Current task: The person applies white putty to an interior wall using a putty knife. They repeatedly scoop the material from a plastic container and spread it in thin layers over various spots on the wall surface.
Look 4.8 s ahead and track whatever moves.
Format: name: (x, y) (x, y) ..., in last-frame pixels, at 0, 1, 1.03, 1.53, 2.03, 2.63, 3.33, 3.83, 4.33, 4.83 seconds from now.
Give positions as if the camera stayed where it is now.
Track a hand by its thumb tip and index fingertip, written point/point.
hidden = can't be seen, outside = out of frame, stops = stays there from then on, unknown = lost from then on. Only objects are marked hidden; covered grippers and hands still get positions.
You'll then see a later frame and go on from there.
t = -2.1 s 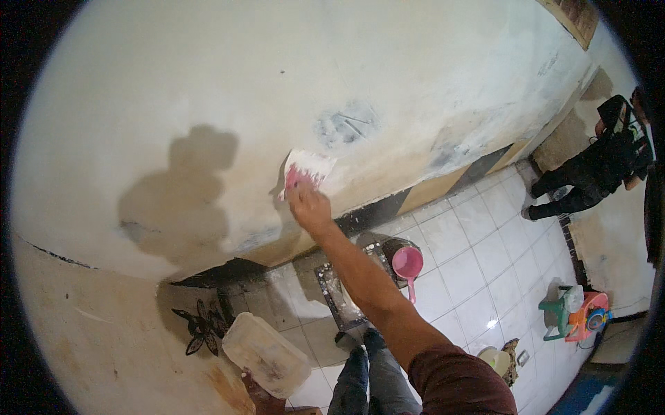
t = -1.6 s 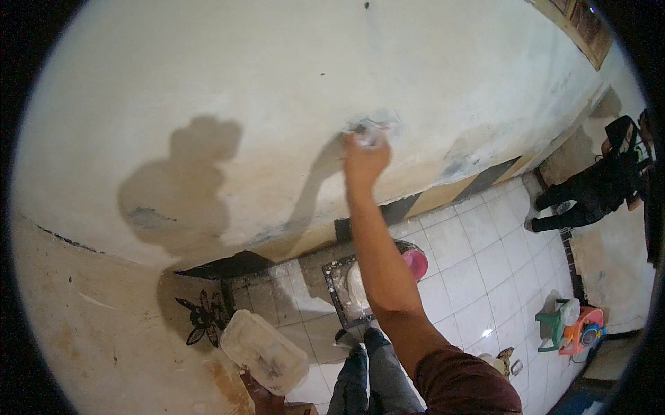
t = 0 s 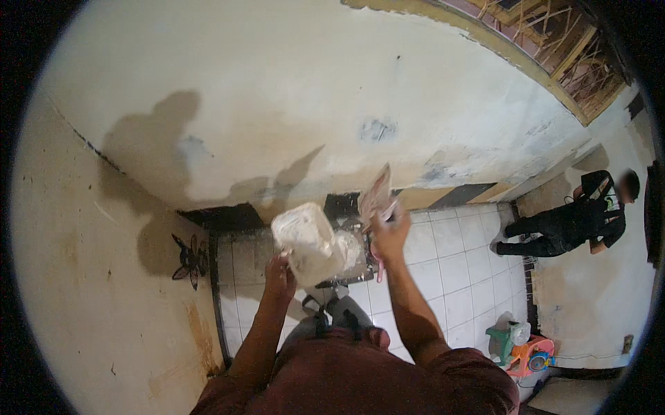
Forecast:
red wide putty knife: (377, 196) (383, 185) (378, 182) (384, 188) (387, 164) (383, 133) (386, 157) (385, 115) (377, 141) (384, 146)
clear plastic putty container: (308, 244) (328, 219) (327, 218) (362, 194) (340, 199) (309, 213) (311, 216) (302, 222) stops
left hand: (286, 251)/(291, 244) (307, 226)/(311, 220) (309, 226)/(311, 219) (343, 199)/(343, 195) (318, 205)/(324, 199) (287, 220)/(294, 213) (288, 224)/(294, 218) (282, 231)/(287, 223) stops
right hand: (374, 212)/(378, 210) (398, 197)/(394, 187) (396, 195)/(392, 186) (394, 185)/(392, 189) (400, 167)/(394, 166) (395, 128)/(394, 129) (394, 153)/(391, 157) (399, 108)/(395, 108) (386, 134)/(384, 135) (394, 137)/(394, 140)

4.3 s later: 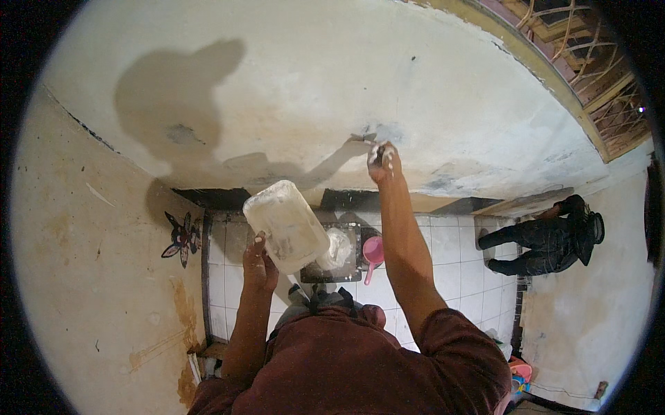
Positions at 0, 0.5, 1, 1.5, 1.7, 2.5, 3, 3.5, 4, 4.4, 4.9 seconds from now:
red wide putty knife: (375, 146) (381, 155) (404, 133) (401, 104) (412, 135) (348, 143) (377, 164) (381, 136) (380, 146) (369, 166) (358, 136)
clear plastic putty container: (286, 227) (282, 229) (280, 231) (278, 233) (281, 233) (270, 244) (294, 245) (290, 257) (286, 265) (285, 267) (291, 269)
left hand: (260, 237)/(269, 228) (259, 239)/(268, 230) (257, 241)/(264, 231) (254, 243)/(261, 231) (255, 242)/(261, 231) (244, 255)/(253, 245) (272, 248)/(280, 243) (269, 259)/(275, 255) (268, 265)/(277, 262) (267, 268)/(277, 265) (266, 274)/(279, 270)
right hand: (386, 139)/(384, 140) (393, 146)/(392, 149) (413, 129)/(412, 133) (418, 106)/(411, 106) (420, 136)/(413, 136) (334, 153)/(339, 159) (373, 184)/(375, 184) (373, 154)/(374, 156) (374, 162)/(375, 168) (367, 181)/(367, 181) (375, 153)/(371, 153)

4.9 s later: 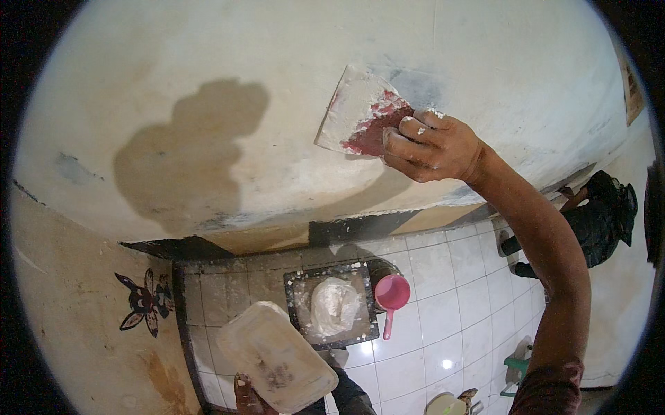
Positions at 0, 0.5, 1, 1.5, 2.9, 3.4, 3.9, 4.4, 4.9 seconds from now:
red wide putty knife: (363, 116) (488, 167) (367, 98) (357, 142) (335, 109) (512, 91) (448, 149) (475, 57) (528, 102)
clear plastic putty container: (277, 357) (292, 354) (291, 355) (291, 354) (273, 379) (280, 381) (274, 394) (232, 412) (164, 390)
left hand: (238, 371)/(259, 358) (246, 368)/(267, 354) (243, 368)/(266, 353) (247, 369)/(267, 354) (236, 404)/(251, 372) (237, 409)/(253, 373) outside/(246, 383) outside/(205, 396) (126, 407)/(142, 376)
right hand: (399, 146)/(393, 145) (487, 187)/(485, 183) (404, 132)/(399, 127) (391, 173)/(387, 169) (370, 144)/(353, 129) (523, 135)/(527, 127) (449, 175)/(450, 172) (449, 73)/(458, 68) (507, 111)/(508, 117)

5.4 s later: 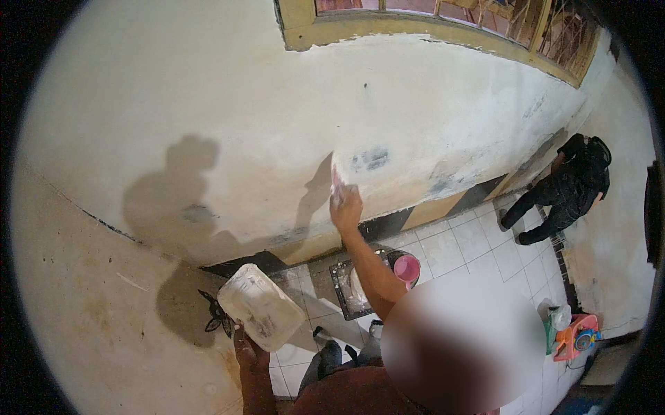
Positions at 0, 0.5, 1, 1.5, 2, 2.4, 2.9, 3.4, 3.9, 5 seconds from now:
red wide putty knife: (338, 178) (406, 172) (316, 194) (397, 162) (383, 198) (315, 189) (389, 178) (292, 216) (412, 164) (397, 189)
clear plastic putty container: (261, 307) (271, 308) (269, 306) (271, 308) (288, 296) (286, 303) (286, 310) (288, 312) (289, 314) (331, 310)
left hand: (238, 322)/(246, 306) (247, 322)/(255, 308) (245, 318)/(253, 304) (246, 322)/(254, 308) (261, 306)/(270, 295) (262, 308)/(273, 302) (264, 310)/(275, 306) (268, 312)/(279, 308) (269, 314)/(280, 311) (311, 314)/(319, 309)
right hand: (343, 190)/(346, 183) (395, 178)/(399, 186) (311, 198)/(318, 202) (383, 167)/(388, 171) (374, 208)/(378, 211) (307, 204)/(313, 201) (377, 193)/(380, 194) (295, 237)/(295, 233) (403, 179)/(403, 183) (393, 207)/(393, 203)

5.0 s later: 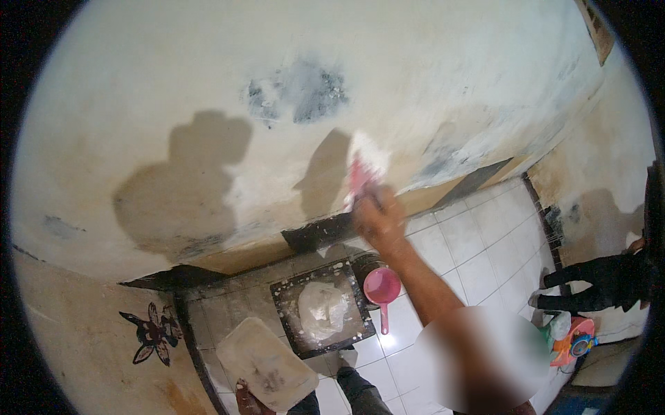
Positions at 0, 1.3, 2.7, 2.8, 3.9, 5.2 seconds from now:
red wide putty knife: (365, 170) (435, 145) (404, 167) (408, 171) (402, 181) (450, 81)
right hand: (357, 205)/(357, 199) (427, 175)/(428, 171) (404, 189)/(399, 182) (410, 190)/(407, 184) (405, 194)/(400, 190) (443, 121)/(444, 120)

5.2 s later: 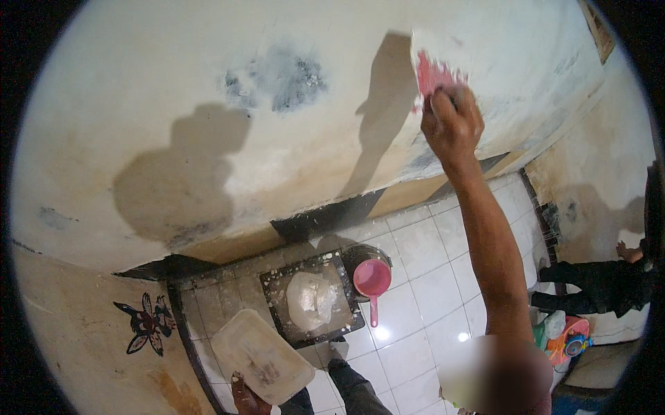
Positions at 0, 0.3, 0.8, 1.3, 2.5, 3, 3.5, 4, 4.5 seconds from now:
red wide putty knife: (437, 71) (381, 162) (338, 22) (176, 59) outside (197, 395) (203, 354) (207, 381) (233, 386)
clear plastic putty container: (262, 356) (265, 351) (235, 360) (171, 370) (185, 389) (175, 374) (169, 373) (213, 363) (191, 372)
left hand: (228, 368)/(242, 356) (230, 363)/(244, 349) (205, 379)/(221, 356) (147, 388)/(163, 368) (162, 393)/(165, 379) (152, 382)/(156, 360) (144, 383)/(148, 349) (202, 386)/(187, 343) (177, 390)/(179, 368)
right hand: (430, 111)/(430, 109) (387, 180)/(379, 171) (332, 58)/(338, 51) (170, 101)/(163, 88) outside (200, 404)/(237, 393) (211, 361)/(250, 340) (215, 387)/(250, 377) (297, 406)/(277, 386)

